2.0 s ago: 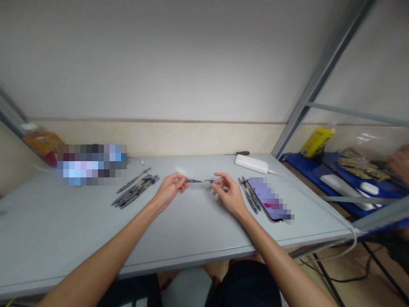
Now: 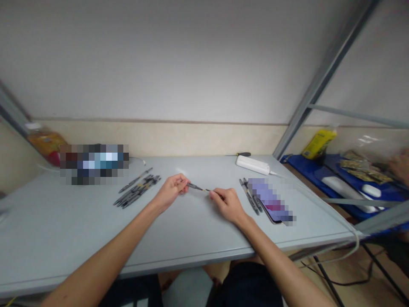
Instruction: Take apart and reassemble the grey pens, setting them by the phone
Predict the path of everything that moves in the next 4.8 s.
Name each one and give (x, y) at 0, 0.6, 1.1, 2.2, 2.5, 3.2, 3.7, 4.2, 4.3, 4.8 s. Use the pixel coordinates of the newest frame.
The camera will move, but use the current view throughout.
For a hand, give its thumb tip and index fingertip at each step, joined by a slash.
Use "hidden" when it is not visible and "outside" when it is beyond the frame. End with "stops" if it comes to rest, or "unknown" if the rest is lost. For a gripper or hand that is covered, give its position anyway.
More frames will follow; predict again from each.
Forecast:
grey click pen: (203, 189) (206, 186) (219, 168) (229, 175) (231, 174) (230, 178) (231, 176) (226, 185) (227, 183) (234, 188)
left hand: (191, 180)/(189, 185) (193, 179)/(191, 184) (195, 183)/(195, 180) (193, 184)/(192, 186) stops
right hand: (210, 193)/(212, 204) (214, 184)/(212, 196) (237, 152)/(230, 159) (232, 148)/(236, 160) (233, 147)/(236, 160) (231, 150)/(235, 160) (231, 150)/(233, 160) (221, 173)/(216, 172) (223, 177)/(220, 171) (233, 182)/(231, 181)

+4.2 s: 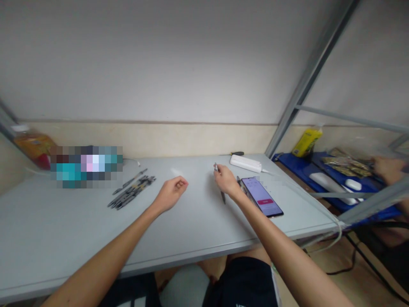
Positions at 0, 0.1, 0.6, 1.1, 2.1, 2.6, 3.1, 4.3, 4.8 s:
grey click pen: (220, 183) (221, 182) (228, 186) (231, 188) (236, 190) stops
grey click pen: hidden hidden hidden hidden (136, 195) (147, 193) (181, 192) (194, 191) (191, 195)
left hand: (188, 185)/(188, 187) (188, 186)/(188, 187) (189, 184)/(188, 187) (187, 184)/(187, 186) (161, 183)/(161, 176) (167, 185)/(176, 178) (196, 191)/(197, 184) (193, 194)/(197, 191) (184, 192)/(186, 196)
right hand: (215, 172)/(211, 171) (217, 176)/(214, 170) (227, 181)/(225, 180) (234, 180)/(230, 181) (208, 188)/(205, 189) (208, 189)/(205, 189) (193, 197)/(195, 195) (197, 193)/(202, 202) (193, 197)/(197, 199)

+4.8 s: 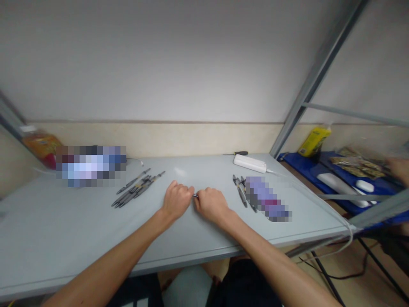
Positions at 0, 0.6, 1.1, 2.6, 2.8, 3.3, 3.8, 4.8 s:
grey click pen: (194, 195) (195, 193) (198, 194) (200, 182) (197, 181) (197, 184) (198, 182) (197, 178)
left hand: (187, 192)/(189, 197) (190, 192)/(192, 194) (191, 193)/(193, 195) (195, 184)/(197, 183) (192, 182)/(193, 182) (191, 184)/(191, 189) (188, 178)/(188, 179) (185, 174)/(183, 179)
right hand: (196, 197)/(199, 200) (200, 193)/(202, 196) (200, 192)/(202, 196) (204, 182)/(208, 183) (202, 184)/(204, 184) (204, 186)/(203, 186) (208, 181)/(208, 191) (210, 178)/(209, 180)

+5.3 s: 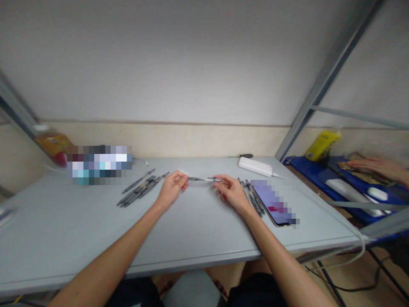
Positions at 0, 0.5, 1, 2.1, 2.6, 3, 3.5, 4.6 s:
grey click pen: (202, 179) (202, 179) (191, 177) (192, 179) (201, 180) stops
left hand: (190, 176)/(187, 180) (189, 174)/(187, 183) (181, 170)/(180, 184) (184, 172)/(182, 184) (191, 177)/(189, 183) stops
right hand: (214, 183)/(213, 178) (217, 180)/(215, 178) (227, 174)/(226, 174) (222, 177)/(221, 176) (217, 179)/(216, 185) (219, 178)/(217, 175) (217, 179)/(215, 180) (212, 186)/(212, 175)

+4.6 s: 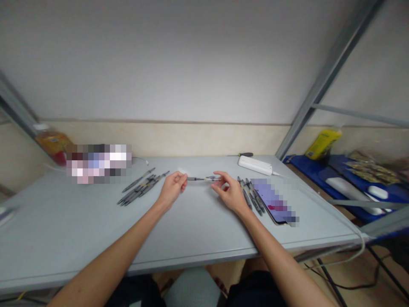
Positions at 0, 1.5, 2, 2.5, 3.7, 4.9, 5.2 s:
grey click pen: (201, 179) (204, 187) (203, 190) (204, 192) (231, 171) (236, 174) (237, 173)
left hand: (189, 175)/(186, 181) (197, 185)/(196, 191) (200, 193)/(198, 197) (200, 193)/(196, 196) (209, 198)/(212, 193) (194, 183)/(192, 189) (194, 184)/(193, 189)
right hand: (212, 185)/(212, 174) (213, 182)/(215, 195) (206, 192)/(209, 194) (207, 193)/(212, 204) (233, 162)/(229, 164) (244, 146)/(242, 163) (243, 146)/(241, 164)

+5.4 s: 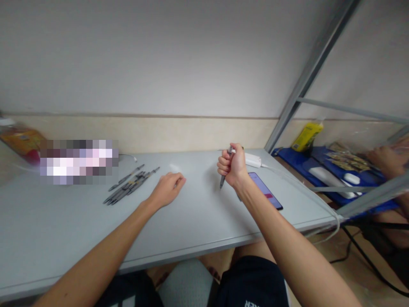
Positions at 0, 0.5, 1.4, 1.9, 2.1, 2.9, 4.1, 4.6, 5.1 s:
grey click pen: (226, 168) (226, 174) (229, 182) (230, 184) stops
grey click pen: (144, 179) (144, 179) (144, 179) (144, 177) (145, 177) (160, 175) (188, 175) (195, 187) (191, 189)
left hand: (185, 179)/(184, 185) (180, 177)/(181, 175) (154, 170)/(149, 165) (153, 171)/(146, 169) (155, 172)/(150, 172) (170, 172)/(166, 175) (182, 175)/(183, 176) (192, 188)/(194, 186) (185, 189)/(186, 191)
right hand: (230, 142)/(231, 157) (228, 149)/(224, 163) (226, 174)/(227, 175) (208, 178)/(209, 176) (202, 183)/(202, 183) (201, 183)/(200, 180) (197, 184)/(196, 172) (192, 187)/(196, 197) (197, 189)/(196, 192)

